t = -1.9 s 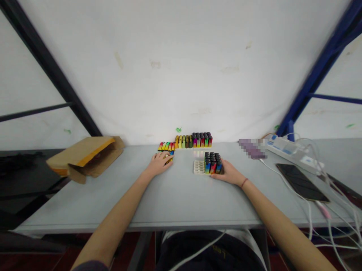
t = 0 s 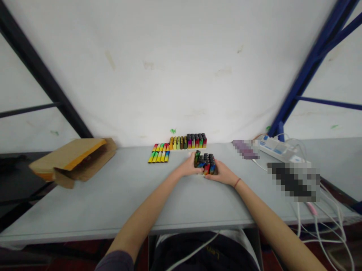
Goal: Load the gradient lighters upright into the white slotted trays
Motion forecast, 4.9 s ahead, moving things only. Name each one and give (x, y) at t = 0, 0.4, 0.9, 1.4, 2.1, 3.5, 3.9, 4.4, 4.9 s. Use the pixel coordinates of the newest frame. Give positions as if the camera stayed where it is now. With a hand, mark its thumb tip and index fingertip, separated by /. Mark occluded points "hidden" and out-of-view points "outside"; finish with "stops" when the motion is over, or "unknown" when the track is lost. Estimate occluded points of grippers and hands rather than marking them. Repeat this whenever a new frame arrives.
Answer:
bunch of green-blue gradient lighters: (199, 160) (199, 161) (189, 153) (162, 169) (160, 171) (161, 170) (161, 170) stops
left hand: (204, 171)/(201, 156) (203, 167)/(201, 161) (192, 157)/(189, 151) (165, 167)/(157, 168) (161, 169)/(158, 162) (166, 176)/(168, 166) (166, 175)/(165, 163) (176, 174)/(174, 156) (211, 171)/(209, 158)

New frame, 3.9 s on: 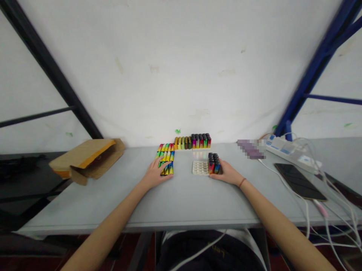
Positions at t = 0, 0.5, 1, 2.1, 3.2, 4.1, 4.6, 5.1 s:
bunch of red-blue gradient lighters: (211, 163) (211, 163) (209, 159) (205, 157) hidden (165, 142) (163, 143) (159, 144)
left hand: (171, 174)/(170, 163) (181, 173)/(179, 156) (215, 170)/(214, 158) (209, 162)/(205, 154) unknown

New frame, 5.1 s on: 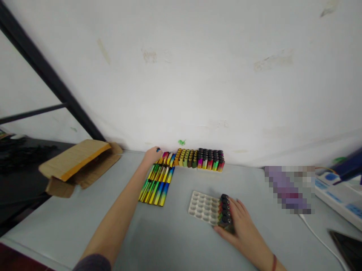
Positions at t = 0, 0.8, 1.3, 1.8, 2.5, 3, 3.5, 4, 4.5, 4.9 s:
bunch of gradient lighters: (161, 174) (161, 174) (161, 174) (161, 174) (161, 174) (161, 174) (161, 174) (161, 174) (167, 175) (169, 175)
bunch of gradient lighters: (225, 211) (225, 211) (224, 206) (222, 207) (193, 176) (161, 164) (161, 165) (157, 168) (156, 169) (152, 170)
left hand: (160, 151)/(160, 150) (178, 158)/(179, 154) (230, 227)/(228, 196) (229, 221)/(228, 202) (202, 183)/(196, 171) (167, 169)/(163, 162) (165, 165)/(157, 160) (161, 164)/(155, 159) (159, 166)/(160, 162) (168, 173)/(169, 163)
right hand: (217, 224)/(220, 199) (217, 224)/(219, 198) (217, 222)/(226, 190) (217, 221)/(225, 192) stops

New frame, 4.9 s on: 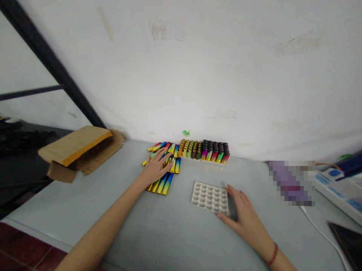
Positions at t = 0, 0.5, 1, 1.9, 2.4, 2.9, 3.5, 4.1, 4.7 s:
white slotted tray: (213, 198) (214, 198) (242, 187) (220, 161) (214, 156) stops
white tray of black-capped lighters: (215, 152) (215, 152) (215, 153) (217, 186) (215, 187) (215, 186) (215, 194) stops
bunch of gradient lighters: hidden hidden hidden hidden (202, 181) (201, 177) (197, 178) (194, 179) (156, 166)
left hand: (171, 163)/(171, 154) (170, 169)/(174, 160) (214, 160)/(218, 147) (212, 195)/(223, 186) (205, 197)/(201, 165) (205, 193)/(207, 169) (200, 190)/(201, 171) (202, 183)/(200, 174) (160, 171)/(158, 166)
right hand: (220, 212)/(227, 185) (220, 211)/(219, 193) (247, 197)/(249, 188) (227, 166)/(226, 161) (221, 160)/(220, 154) (223, 206)/(225, 176) (216, 209)/(221, 186) stops

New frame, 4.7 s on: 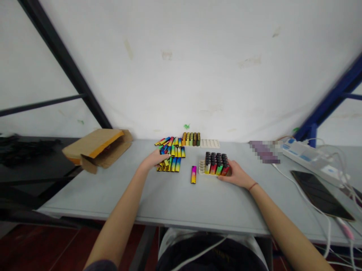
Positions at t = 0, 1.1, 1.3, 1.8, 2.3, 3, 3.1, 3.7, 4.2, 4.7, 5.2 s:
bunch of gradient lighters: (166, 153) (167, 154) (167, 157) (169, 163) stops
magenta-gold gradient lighter: (193, 175) (193, 175) (193, 175) (193, 175) (194, 175) (181, 163) (181, 163) (184, 163) stops
left hand: (170, 156)/(167, 154) (169, 156)/(166, 153) (168, 157)/(164, 154) (167, 158)/(166, 157) (192, 178)/(193, 170) (183, 170)/(184, 168) (180, 172)/(181, 167) (182, 169)/(182, 160) (212, 170)/(210, 153) (210, 169)/(209, 158) (207, 161)/(206, 157)
right hand: (218, 176)/(218, 164) (218, 176)/(218, 163) (218, 176)/(218, 164) (218, 176)/(219, 165) (218, 176)/(219, 164) (218, 176)/(219, 164) (218, 176)/(219, 164) (218, 176)/(219, 164) (217, 176)/(218, 163) (217, 175)/(217, 162) (219, 173)/(222, 156)

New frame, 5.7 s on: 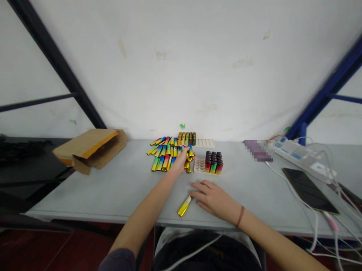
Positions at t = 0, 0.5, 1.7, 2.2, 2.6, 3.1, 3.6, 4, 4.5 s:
bunch of gradient lighters: (188, 153) hidden (165, 139) stops
silver-gold gradient lighter: (185, 205) (176, 169) hidden (138, 168) (140, 167) (167, 136) hidden hidden hidden
right hand: (195, 203)/(189, 196) (184, 162)/(183, 164) (185, 134)/(185, 135) (218, 140)/(216, 144) (229, 155)/(227, 159) (224, 154)/(222, 158) (216, 179)/(215, 157) (214, 176)/(214, 158) (214, 175)/(214, 158)

